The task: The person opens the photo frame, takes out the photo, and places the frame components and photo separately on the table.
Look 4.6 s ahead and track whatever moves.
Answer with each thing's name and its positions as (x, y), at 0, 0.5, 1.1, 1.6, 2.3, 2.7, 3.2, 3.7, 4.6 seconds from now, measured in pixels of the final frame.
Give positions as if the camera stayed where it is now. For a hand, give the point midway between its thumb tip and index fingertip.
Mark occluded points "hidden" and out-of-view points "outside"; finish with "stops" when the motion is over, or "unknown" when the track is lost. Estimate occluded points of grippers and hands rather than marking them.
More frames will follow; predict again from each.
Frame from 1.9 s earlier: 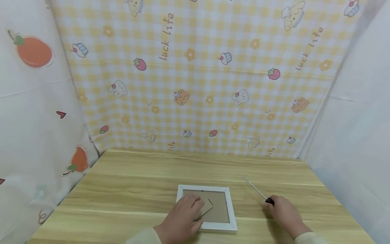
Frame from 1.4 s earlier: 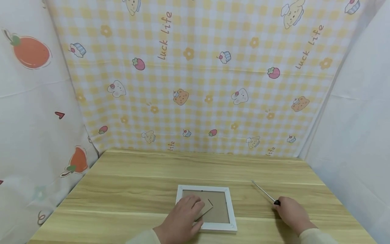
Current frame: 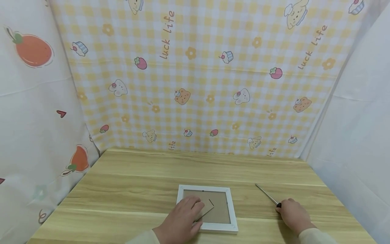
left hand: (201, 216) (197, 214) (184, 210) (179, 209) (179, 210) (181, 210) (184, 210) (186, 214) (186, 222)
right hand: (279, 212) (269, 200) (235, 203) (207, 219) (199, 229) (199, 230) (201, 232) (200, 232) (202, 222)

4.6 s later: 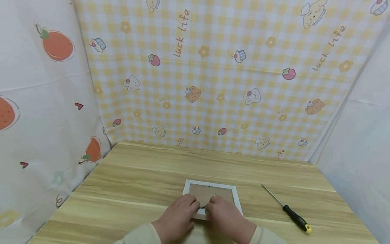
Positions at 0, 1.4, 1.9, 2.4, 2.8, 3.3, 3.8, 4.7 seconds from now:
pale wooden photo frame: (212, 200) (214, 192) (216, 190) (217, 185) (217, 182) (214, 178) (210, 180) (208, 193)
flower vase photo: hidden hidden hidden hidden (217, 183) (214, 179) (210, 180) (208, 192)
clear glass pane: hidden hidden hidden hidden (217, 183) (214, 179) (210, 180) (208, 192)
left hand: (192, 216) (194, 194) (195, 188) (194, 183) (197, 182) (193, 178) (187, 179) (186, 193)
right hand: (208, 217) (209, 195) (217, 197) (222, 203) (226, 204) (228, 205) stops

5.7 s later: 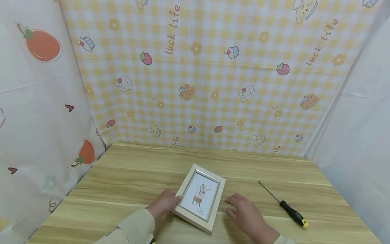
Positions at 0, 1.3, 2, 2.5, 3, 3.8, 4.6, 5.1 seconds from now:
pale wooden photo frame: (200, 197) (199, 200) (199, 201) (198, 201) (198, 201) (198, 203) (202, 206) (201, 206)
flower vase photo: (200, 196) (199, 198) (199, 199) (198, 200) (198, 199) (199, 202) (202, 205) (201, 205)
clear glass pane: (200, 196) (199, 198) (199, 199) (198, 200) (198, 199) (199, 202) (202, 205) (201, 205)
left hand: (179, 200) (176, 205) (175, 207) (175, 198) (178, 196) (179, 200) unknown
right hand: (223, 208) (223, 210) (221, 213) (219, 212) (216, 212) (216, 210) (220, 211) (221, 212)

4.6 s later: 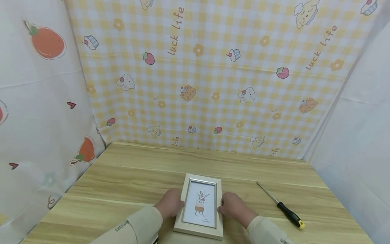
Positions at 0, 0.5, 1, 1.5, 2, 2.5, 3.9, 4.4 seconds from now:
pale wooden photo frame: (200, 205) (200, 205) (200, 205) (203, 208) (204, 211) (204, 211) (205, 205) (206, 189)
flower vase photo: (200, 204) (200, 204) (201, 204) (203, 208) stops
clear glass pane: (200, 204) (200, 204) (201, 204) (203, 208) stops
right hand: (218, 210) (220, 211) (218, 212) (221, 215) (223, 217) (222, 221) (224, 222) (224, 205)

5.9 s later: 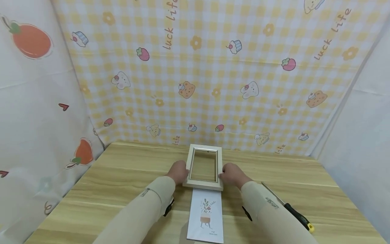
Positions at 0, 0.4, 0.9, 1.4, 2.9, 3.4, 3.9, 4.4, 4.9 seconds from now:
right hand: (220, 178) (220, 178) (223, 177) (223, 177) (227, 205) (223, 214) stops

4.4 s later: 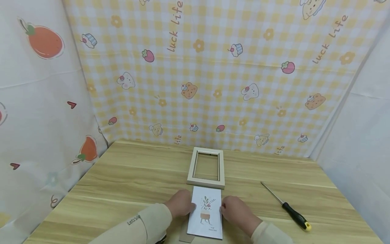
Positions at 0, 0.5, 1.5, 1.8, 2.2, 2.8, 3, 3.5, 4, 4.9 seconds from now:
clear glass pane: (205, 211) (205, 212) (205, 212) (205, 211) (201, 211) (193, 210) (189, 209) (182, 208) (176, 207) (169, 208)
left hand: (189, 209) (190, 210) (191, 208) (190, 207) (186, 206) (176, 205) (173, 204) (167, 203) (160, 203) (154, 205)
right hand: (220, 212) (220, 212) (220, 211) (219, 210) (214, 208) (205, 207) (202, 207) (195, 207) (189, 207) (182, 207)

